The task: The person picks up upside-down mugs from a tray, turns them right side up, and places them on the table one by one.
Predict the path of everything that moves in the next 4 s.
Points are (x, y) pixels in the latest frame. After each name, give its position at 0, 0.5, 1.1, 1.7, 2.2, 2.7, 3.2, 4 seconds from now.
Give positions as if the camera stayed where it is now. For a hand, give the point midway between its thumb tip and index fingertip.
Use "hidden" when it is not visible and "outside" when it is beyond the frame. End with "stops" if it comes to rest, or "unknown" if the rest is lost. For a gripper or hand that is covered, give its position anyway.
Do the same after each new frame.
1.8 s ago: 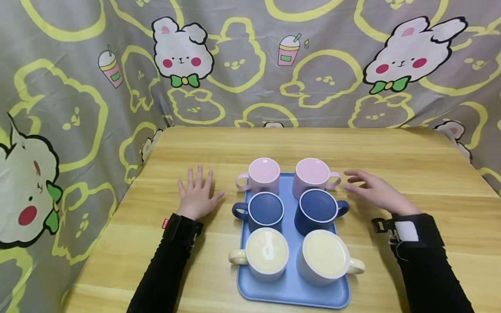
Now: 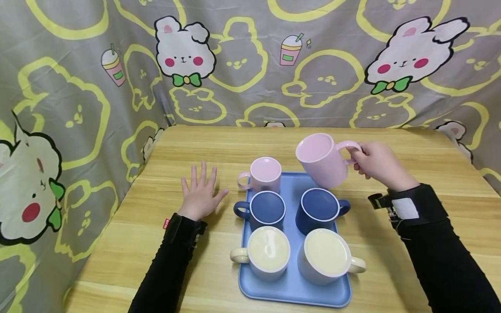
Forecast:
pink mug: (322, 161) (310, 168) (301, 197) (298, 201) (291, 186) (253, 161) (218, 153) (199, 153)
left hand: (226, 178) (255, 159) (315, 176) (311, 172) (297, 163) (235, 141) (201, 149) (187, 156)
right hand: (356, 156) (343, 152) (316, 174) (313, 178) (323, 165) (372, 167) (365, 179) unknown

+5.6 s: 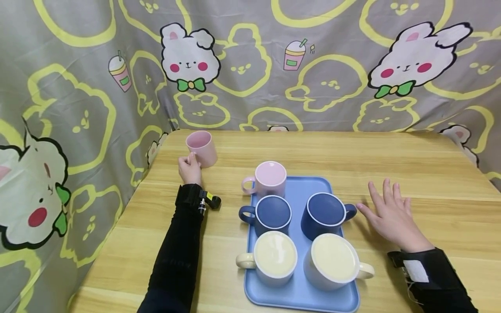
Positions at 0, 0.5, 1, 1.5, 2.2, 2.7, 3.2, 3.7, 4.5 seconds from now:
dark blue mug: (323, 216) (323, 216) (323, 216) (323, 216) (323, 216) (325, 217) (325, 206) (332, 204) (319, 203)
left hand: (196, 157) (196, 155) (200, 157) (219, 198) (219, 198) (218, 197) (221, 195) (271, 174) (336, 177)

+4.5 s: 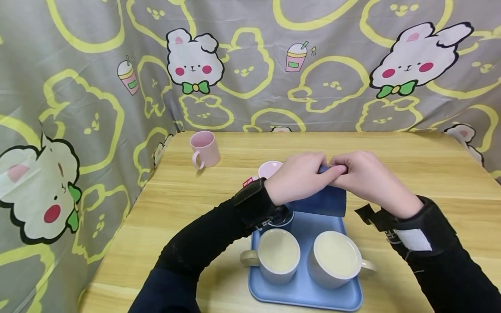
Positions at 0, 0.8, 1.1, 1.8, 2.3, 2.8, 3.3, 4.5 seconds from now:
dark blue mug: (319, 198) (293, 166) (263, 145) (236, 148) stops
left hand: (337, 175) (294, 143) (247, 133) (228, 151) (232, 155) (238, 154) (237, 157) (226, 172)
right hand: (336, 178) (370, 169) (384, 183) (373, 194) stops

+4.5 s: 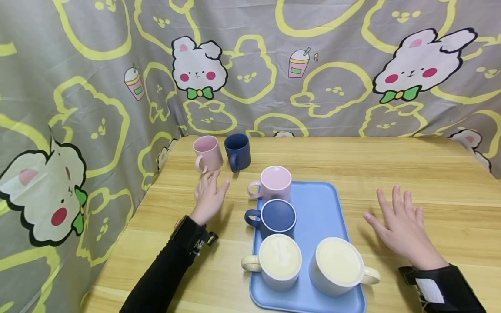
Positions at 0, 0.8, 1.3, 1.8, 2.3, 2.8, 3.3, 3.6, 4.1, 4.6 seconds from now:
cream mug: (337, 266) (337, 266) (337, 266) (336, 266) (339, 261) (359, 234) (345, 211) (339, 216) (330, 213) (319, 198)
left hand: (228, 176) (220, 206) (219, 205) (219, 204) (219, 203) (234, 193) (311, 193) (345, 197) (339, 194) (325, 173)
right hand: (378, 202) (373, 216) (374, 279) (376, 288) (380, 262) (378, 223) (358, 200) (346, 203) (344, 198) (350, 176)

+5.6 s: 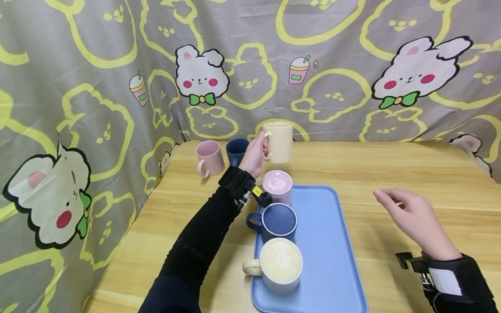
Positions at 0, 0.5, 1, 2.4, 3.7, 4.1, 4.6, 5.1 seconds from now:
cream mug: (278, 143) (268, 149) (269, 155) stops
left hand: (269, 138) (267, 145) (270, 153) (278, 166) (220, 206) (220, 208) (257, 195) (262, 197)
right hand: (383, 193) (384, 199) (384, 199) (376, 209) (370, 211) (372, 211) (372, 211) (367, 213)

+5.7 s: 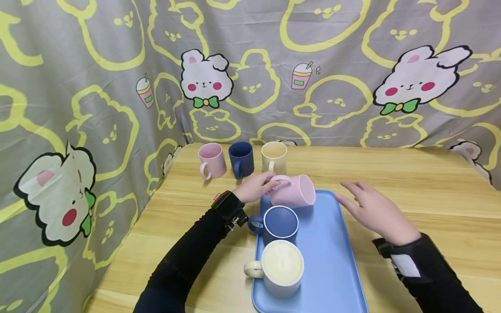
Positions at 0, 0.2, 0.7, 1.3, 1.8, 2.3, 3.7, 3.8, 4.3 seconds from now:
pink mug: (293, 191) (292, 194) (289, 195) (288, 196) (300, 182) (311, 170) (307, 162) stops
left hand: (281, 185) (284, 183) (286, 181) (294, 181) (261, 172) (224, 196) (218, 203) (218, 203) unknown
right hand: (343, 189) (313, 176) (288, 182) (297, 181) (320, 172) (330, 170) (316, 171) stops

